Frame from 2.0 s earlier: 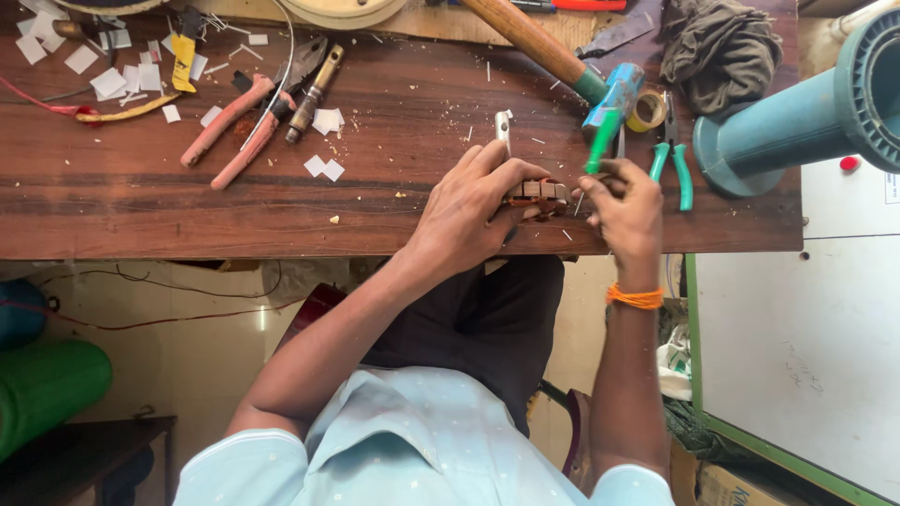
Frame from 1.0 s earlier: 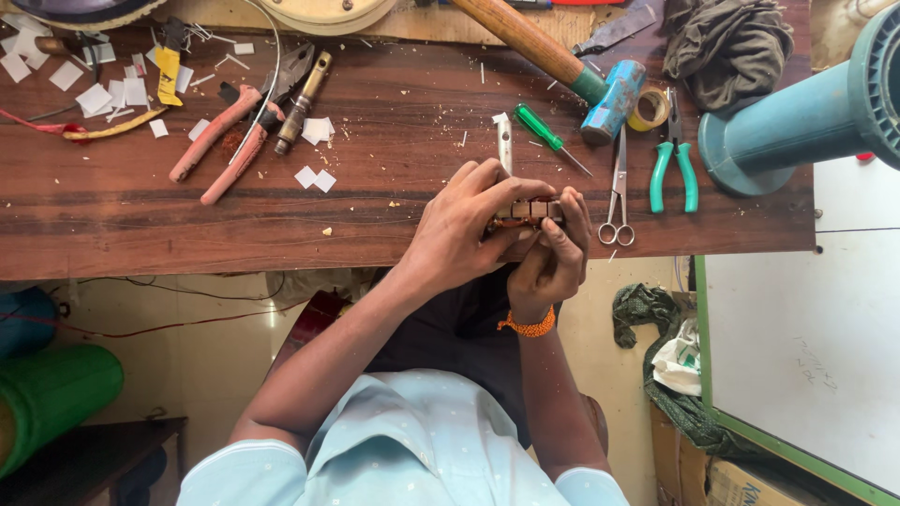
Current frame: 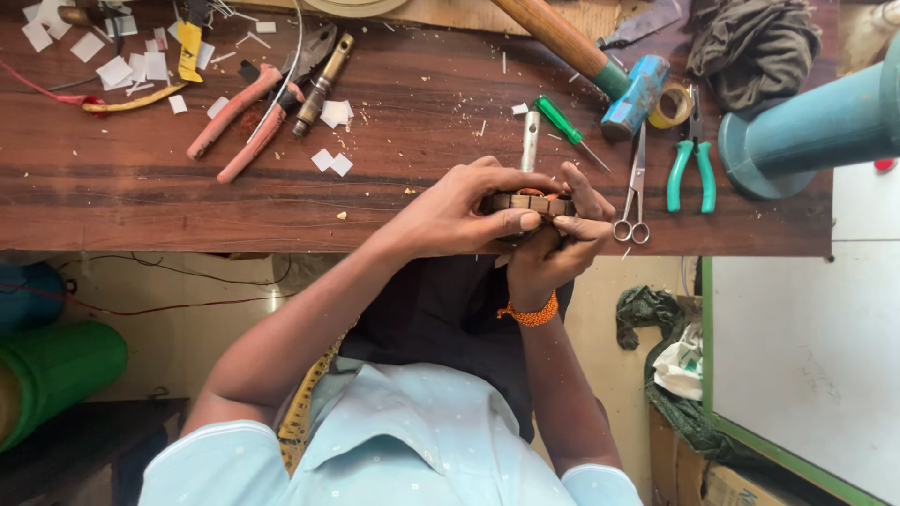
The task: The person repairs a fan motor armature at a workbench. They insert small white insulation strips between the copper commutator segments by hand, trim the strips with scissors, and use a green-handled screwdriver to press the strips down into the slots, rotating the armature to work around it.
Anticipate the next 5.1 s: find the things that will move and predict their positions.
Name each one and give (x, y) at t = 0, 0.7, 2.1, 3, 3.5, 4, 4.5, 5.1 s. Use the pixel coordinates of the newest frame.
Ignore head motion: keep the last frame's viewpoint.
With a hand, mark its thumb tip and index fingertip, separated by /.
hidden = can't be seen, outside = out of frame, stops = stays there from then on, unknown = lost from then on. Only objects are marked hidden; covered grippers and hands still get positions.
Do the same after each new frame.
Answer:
copper-wound fan motor armature: (530, 205) (552, 202) (543, 138) (518, 117) stops
steel scissors: (636, 190) (636, 190) (639, 183) (650, 214) (641, 309) (489, 307) (459, 305) (484, 295)
small white insulation paper square: (340, 164) (340, 164) (340, 164) (340, 164) (367, 241) (475, 260) (453, 253) (436, 229)
left hand: (538, 228)/(559, 185) (541, 223)/(549, 178) (536, 143)/(561, 100) (326, 200)/(305, 165) (356, 244)/(364, 236) (462, 259)/(471, 247) (447, 248)/(451, 247) (431, 231)/(433, 229)
right hand: (560, 206)/(566, 220) (553, 211)/(570, 213) (625, 222)/(635, 222) (643, 268)/(664, 241) (574, 311)/(580, 301) (464, 392)/(454, 344) (444, 388)/(435, 342) (460, 361)/(459, 332)

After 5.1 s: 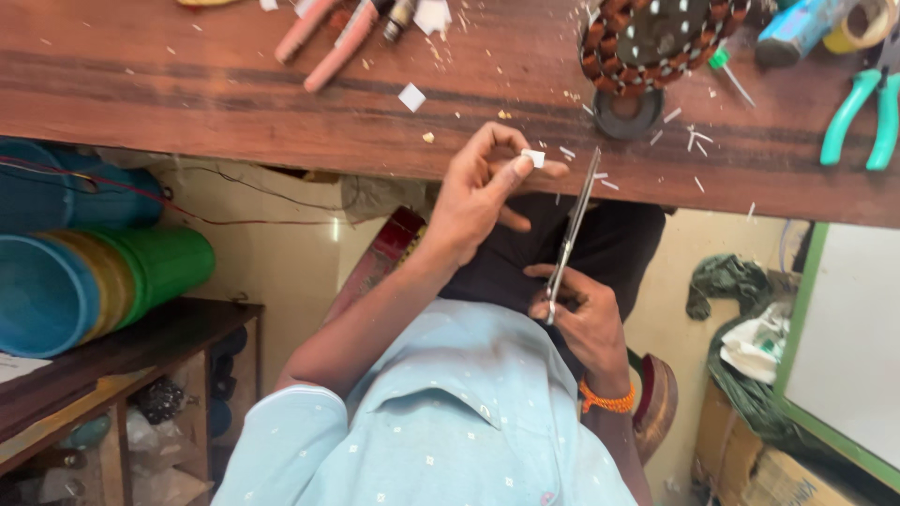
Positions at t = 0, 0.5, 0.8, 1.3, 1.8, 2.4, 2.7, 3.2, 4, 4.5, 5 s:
steel scissors: (571, 239) (554, 240) (547, 252) (648, 292) (787, 114) (787, 107) stops
small white insulation paper square: (533, 159) (549, 192) (542, 205) (541, 150) (543, 178) (574, 204) (596, 201) (618, 191) (588, 201) (593, 209) hidden
left hand: (528, 160)/(529, 158) (541, 189)/(545, 179) (540, 196)/(541, 195) (538, 155)/(534, 153) (530, 182)/(532, 174) (567, 206)/(569, 203) (582, 212)/(583, 206) (607, 203)/(611, 181) (582, 206)/(585, 194) (590, 216)/(577, 210) (568, 229)/(575, 216)
right hand: (532, 304)/(532, 275) (520, 318)/(514, 270) (527, 324)/(514, 282) (647, 294)/(637, 258) (805, 167)/(796, 135) (579, 212)/(591, 203) (605, 209)/(620, 206) (634, 200)/(632, 192) (587, 203)/(609, 202) (594, 210)/(607, 198) (571, 213)/(591, 207)

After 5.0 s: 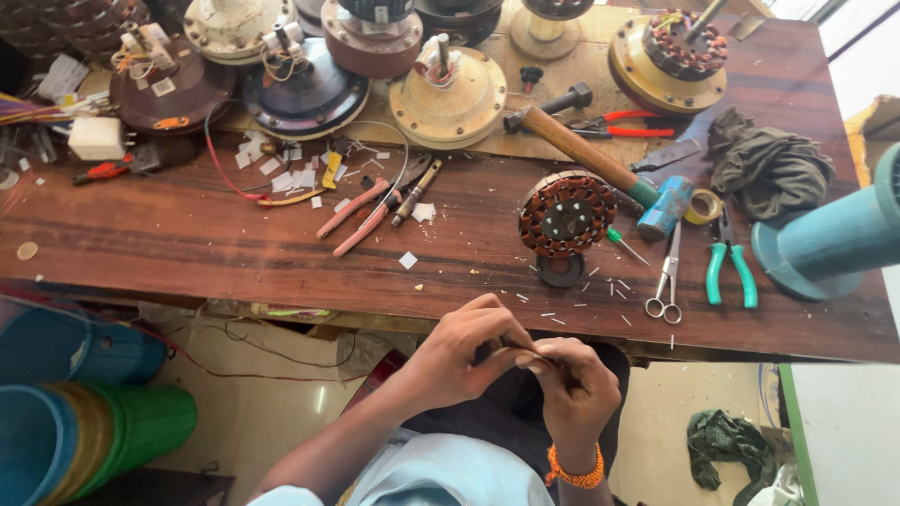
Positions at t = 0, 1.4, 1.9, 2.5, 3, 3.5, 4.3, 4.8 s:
copper-wound fan motor armature: (567, 214) (581, 225) (592, 263) (589, 259) (589, 265) (583, 251) (599, 261) (587, 279)
small white insulation paper square: hidden (655, 441) (676, 386) (610, 272) (607, 275) (602, 257) (605, 268) (601, 293)
left hand: (522, 358)/(525, 346) (580, 219)/(576, 186) (580, 277)/(592, 241) (585, 283)/(599, 236) (588, 288)/(616, 253) (590, 262)/(598, 237) (595, 275)/(603, 245) (597, 312)/(600, 258)
right hand: (530, 352)/(544, 346) (649, 447)/(657, 442) (674, 383)/(693, 393) (615, 268)/(621, 267) (611, 275)/(621, 272) (608, 261)/(618, 249) (618, 281)/(609, 265) (588, 297)/(613, 260)

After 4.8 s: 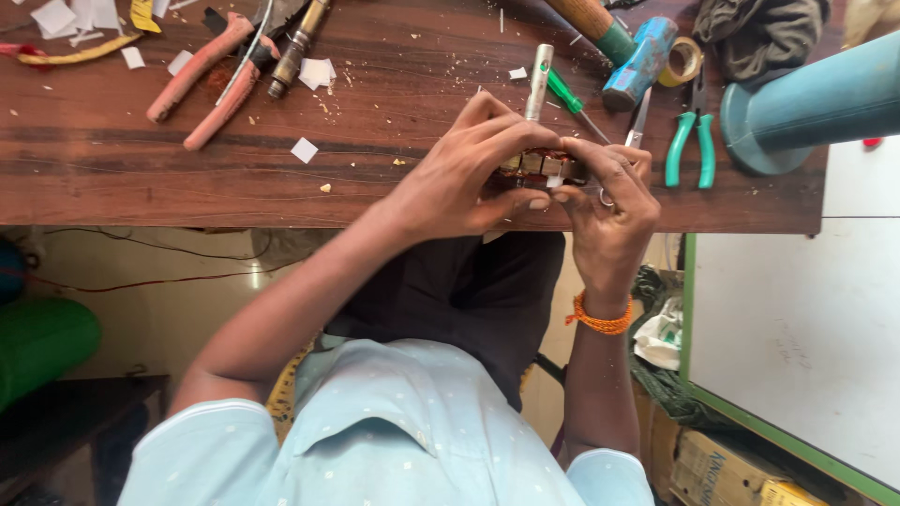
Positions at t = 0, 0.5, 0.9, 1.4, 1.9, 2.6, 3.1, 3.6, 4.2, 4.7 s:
copper-wound fan motor armature: (539, 166) (534, 172) (527, 183) (533, 161) (535, 166) (478, 100) (471, 126) (469, 136) (478, 143) (475, 115)
green-handled screwdriver: (574, 104) (574, 104) (574, 104) (574, 104) (574, 104) (562, 100) (555, 143) (546, 164) (546, 215) (590, 243)
small white insulation paper square: (554, 181) (545, 193) (542, 212) hidden hidden hidden hidden hidden hidden hidden
left hand: (547, 205)/(556, 136) (542, 189)/(524, 149) (544, 215)/(524, 174) (534, 179)/(526, 136) (530, 177)/(548, 133) (519, 137)/(519, 38) (479, 188)/(466, 38) (480, 201)/(465, 59) (502, 202)/(457, 78) (512, 187)/(450, 84)
right hand: (538, 187)/(570, 136) (537, 192)/(560, 152) (540, 211)/(567, 163) (539, 175)/(565, 124) (544, 178)/(564, 123) (550, 105)/(571, 69) (532, 136)/(564, 128) (531, 171)/(551, 141) (558, 216)/(554, 188) (616, 242)/(587, 225)

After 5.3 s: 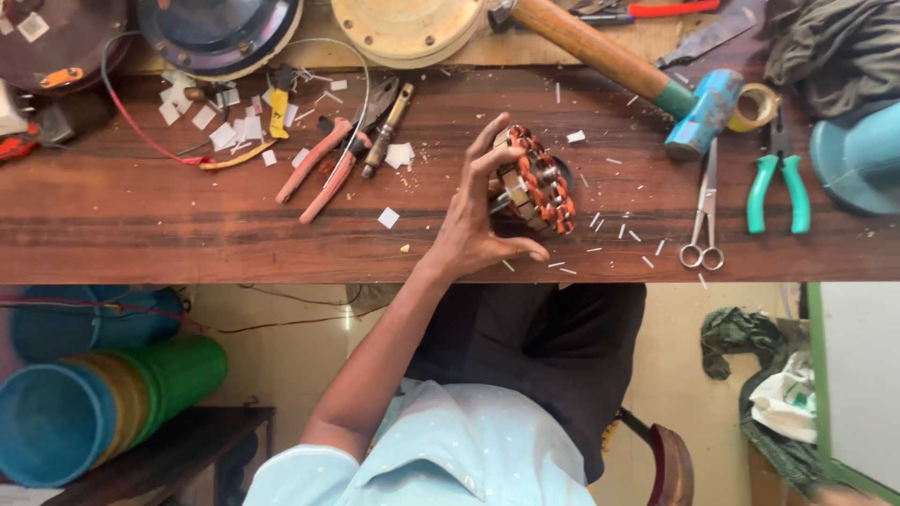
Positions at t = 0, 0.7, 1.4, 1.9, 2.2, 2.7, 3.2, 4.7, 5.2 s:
copper-wound fan motor armature: (536, 180) (539, 191) (536, 191) (539, 195) (538, 196) (543, 192) (551, 201) (571, 195) (600, 202)
green-handled screwdriver: (623, 290) (575, 274) (592, 273) (602, 245) (606, 214) (632, 231) (650, 243) (651, 191) (651, 191)
left hand: (550, 261)/(518, 147) (555, 252)/(518, 151) (558, 258)/(525, 156) (557, 257)/(525, 155) (548, 258)/(517, 152) (559, 243)/(507, 148) (562, 244)/(525, 153) (550, 200)/(549, 134) (580, 227)/(599, 192)
right hand: outside/(897, 454) (557, 268)/(565, 239) (574, 259)/(572, 232) (589, 240)/(566, 210) (588, 217)/(569, 193) (558, 258)/(546, 209) (657, 235)/(654, 217) (663, 238)/(666, 218) (653, 189)/(661, 176)

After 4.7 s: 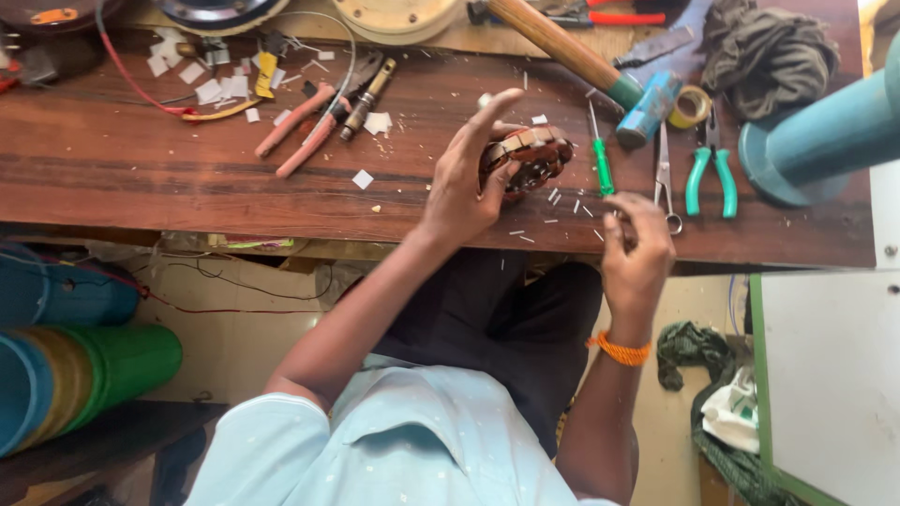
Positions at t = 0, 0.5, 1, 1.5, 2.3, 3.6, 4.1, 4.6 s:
copper-wound fan motor armature: (527, 157) (557, 178) (537, 171) (542, 163) stops
green-handled screwdriver: (599, 149) (599, 149) (589, 138) (708, 170) (622, 143) (609, 124) (597, 119) (565, 86)
left hand: (509, 166)/(507, 94) (535, 193)/(552, 155) (530, 185)/(545, 146) (538, 178)/(553, 136) (532, 185)/(547, 142) (536, 177)/(559, 132) stops
right hand: (612, 216)/(614, 197) (606, 176)/(613, 164) (613, 163)/(623, 157) (723, 200)/(745, 178) (624, 191)/(719, 163) (576, 167)/(599, 167) (577, 161)/(596, 161) (562, 138)/(583, 137)

